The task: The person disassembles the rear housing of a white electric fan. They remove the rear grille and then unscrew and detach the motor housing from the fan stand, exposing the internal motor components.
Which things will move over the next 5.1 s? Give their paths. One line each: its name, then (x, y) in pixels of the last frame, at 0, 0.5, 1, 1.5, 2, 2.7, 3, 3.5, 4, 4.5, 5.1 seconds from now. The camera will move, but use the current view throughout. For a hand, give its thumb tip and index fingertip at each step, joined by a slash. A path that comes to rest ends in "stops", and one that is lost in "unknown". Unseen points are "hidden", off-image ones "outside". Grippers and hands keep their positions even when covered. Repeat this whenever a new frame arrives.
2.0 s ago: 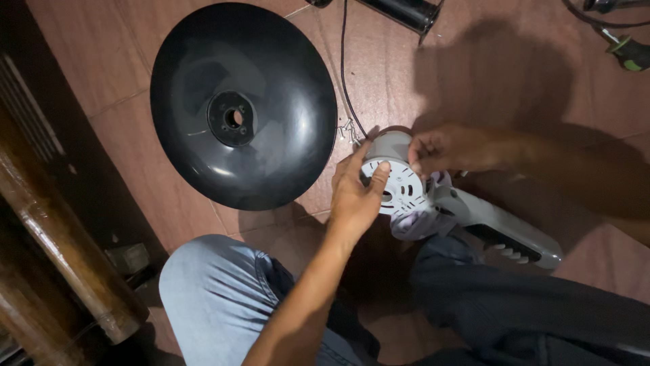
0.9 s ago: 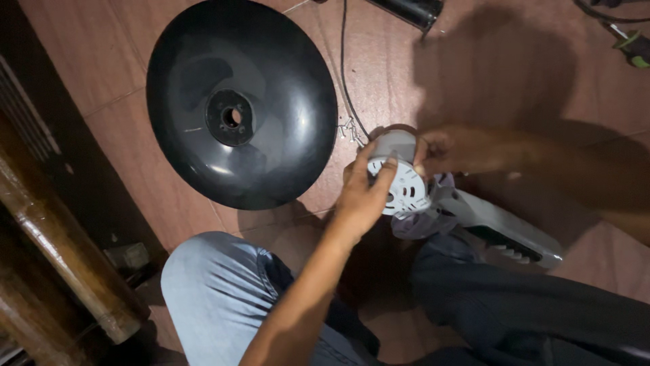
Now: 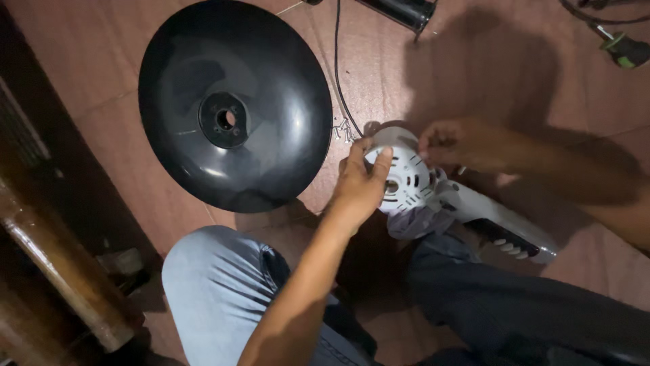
white fan motor housing with control column: (412, 187) (421, 186) (425, 179) (425, 168) (427, 166) (425, 164) (423, 161) (416, 158) (423, 163) (427, 166) (432, 163)
left hand: (389, 151)/(369, 138) (390, 163)/(380, 144) (397, 150)/(384, 139) (387, 192)/(380, 175) (398, 185)/(387, 171) (395, 183)/(385, 166) (396, 179)/(393, 164) (388, 177)/(391, 170) (401, 156)/(409, 146) (397, 139)/(404, 130) (396, 144)/(402, 133)
right hand: (421, 154)/(421, 156) (410, 160)/(412, 147) (430, 155)/(430, 137) (439, 154)/(433, 134) (435, 158)/(431, 132) (436, 163)/(436, 127) (427, 180)/(441, 125) (410, 182)/(437, 121) (427, 153)/(433, 123) (425, 142)/(414, 128) (422, 136)/(424, 134)

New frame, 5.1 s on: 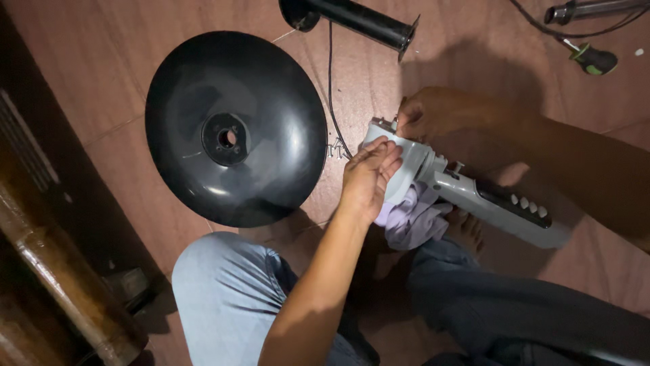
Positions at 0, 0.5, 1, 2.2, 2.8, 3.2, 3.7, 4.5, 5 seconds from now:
white fan motor housing with control column: (414, 163) (413, 163) (407, 166) (404, 169) (404, 171) (405, 169) (405, 167) (406, 160) (413, 150)
left hand: (381, 147)/(386, 139) (383, 148)/(386, 138) (381, 145)/(387, 139) (372, 143)/(383, 129) (370, 150)/(383, 128) (371, 150)/(382, 123) (368, 150)/(381, 125) (369, 129)/(358, 113) (378, 125)/(371, 109)
right hand: (404, 136)/(405, 136) (412, 138)/(417, 141) (398, 141)/(407, 140) (395, 138)/(394, 138) (397, 141)/(403, 141) (394, 136)/(388, 133) (408, 108)/(402, 108) (401, 135)/(394, 124) (418, 167)/(421, 121)

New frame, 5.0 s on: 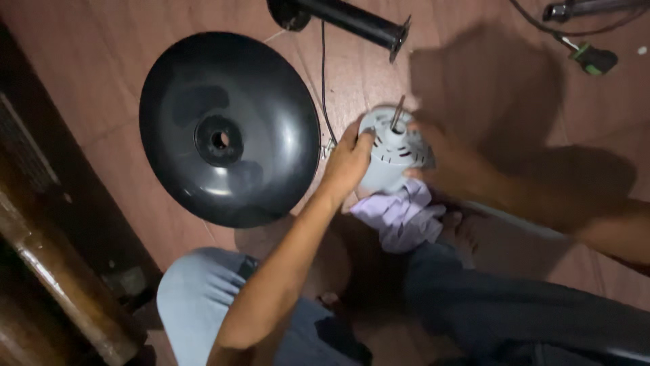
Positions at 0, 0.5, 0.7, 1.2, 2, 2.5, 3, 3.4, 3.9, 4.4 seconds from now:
left hand: (369, 133)/(363, 116) (375, 153)/(371, 122) (379, 155)/(377, 130) (370, 165)/(361, 139) (366, 163)/(359, 136) (361, 158)/(351, 131) (358, 164)/(347, 136) (360, 160)/(350, 134) stops
right hand: (409, 175)/(413, 129) (427, 190)/(426, 179) (420, 201)/(413, 188) (391, 194)/(387, 185) (383, 190)/(379, 181) (381, 193)/(384, 181) (370, 191)/(370, 176) (372, 186)/(368, 175) (375, 183)/(374, 178) (374, 179)/(373, 173)

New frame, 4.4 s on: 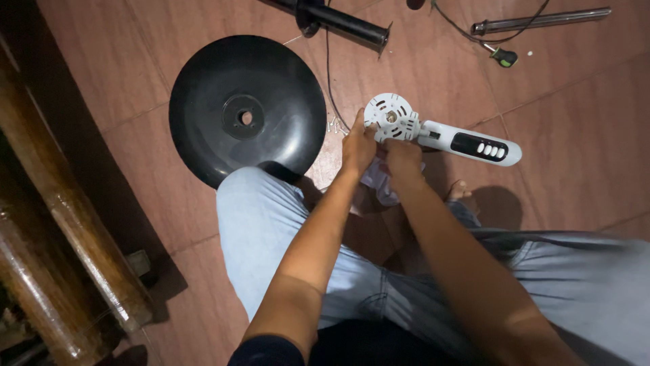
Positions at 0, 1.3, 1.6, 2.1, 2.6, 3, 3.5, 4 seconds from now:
left hand: (373, 126)/(361, 109) (378, 129)/(364, 109) (377, 130)/(364, 115) (378, 129)/(367, 122) (373, 127)/(361, 107) (416, 135)/(417, 123) (417, 127)/(411, 114) (418, 128)/(410, 117)
right hand: (386, 142)/(384, 139) (420, 136)/(421, 128) (419, 131)/(425, 114) (414, 132)/(421, 118) (413, 129)/(423, 115) (419, 125)/(420, 115) (417, 126)/(418, 116) (418, 121)/(415, 120)

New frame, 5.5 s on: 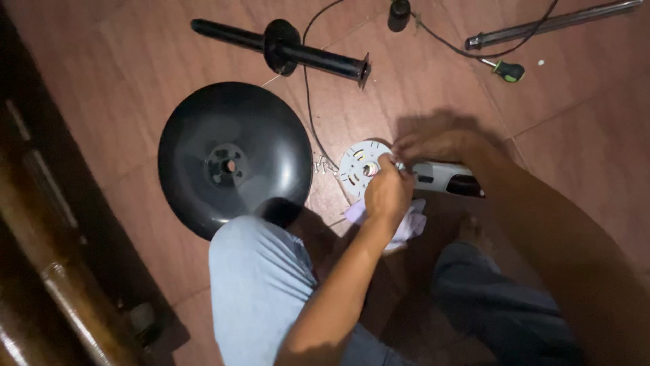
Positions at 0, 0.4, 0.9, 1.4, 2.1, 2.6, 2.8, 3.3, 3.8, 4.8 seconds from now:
white fan motor housing with control column: (376, 163) (375, 163) (377, 162) (379, 162) (376, 160) (384, 163) (385, 163) (386, 168) (392, 167) (378, 165)
left hand: (403, 172)/(391, 162) (404, 169)/(392, 162) (406, 172)/(393, 160) (410, 179)/(395, 164) (406, 177)/(392, 160) (395, 178)/(381, 164) (394, 188)/(383, 172) (383, 188)/(378, 176) (375, 191)/(365, 189) (364, 188)/(365, 177)
right hand: (400, 161)/(393, 163) (400, 163)/(398, 165) (404, 167)/(398, 163) (403, 168)/(400, 166) (407, 167)/(400, 162) (403, 167)/(398, 164) (404, 162)/(398, 159) (403, 159)/(399, 160) (403, 158)/(402, 157) (367, 186)/(381, 135)

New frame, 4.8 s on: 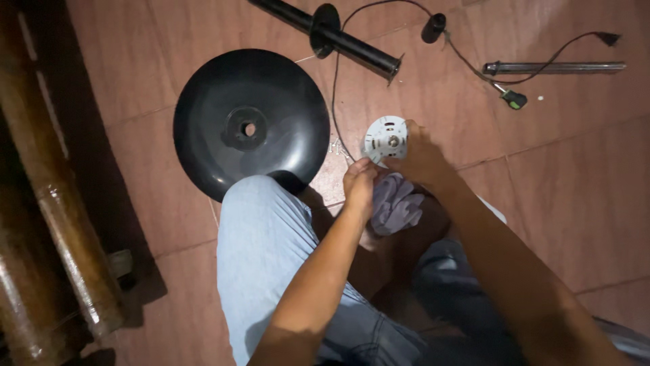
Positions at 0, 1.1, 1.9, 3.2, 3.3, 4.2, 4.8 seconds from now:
white fan motor housing with control column: (396, 146) (397, 142) (393, 141) (393, 142) (393, 140) (394, 151) (380, 146)
left hand: (376, 168)/(379, 158) (376, 155)/(378, 155) (375, 154)/(380, 154) (374, 145)/(366, 123) (374, 142)/(366, 121) (370, 141)/(376, 130) (357, 127)/(356, 116)
right hand: (385, 161)/(407, 118) (390, 158)/(399, 133) (391, 168)/(375, 159) (391, 134)/(385, 115) (398, 131)/(392, 112) (391, 159)/(369, 159) (374, 148)/(354, 147)

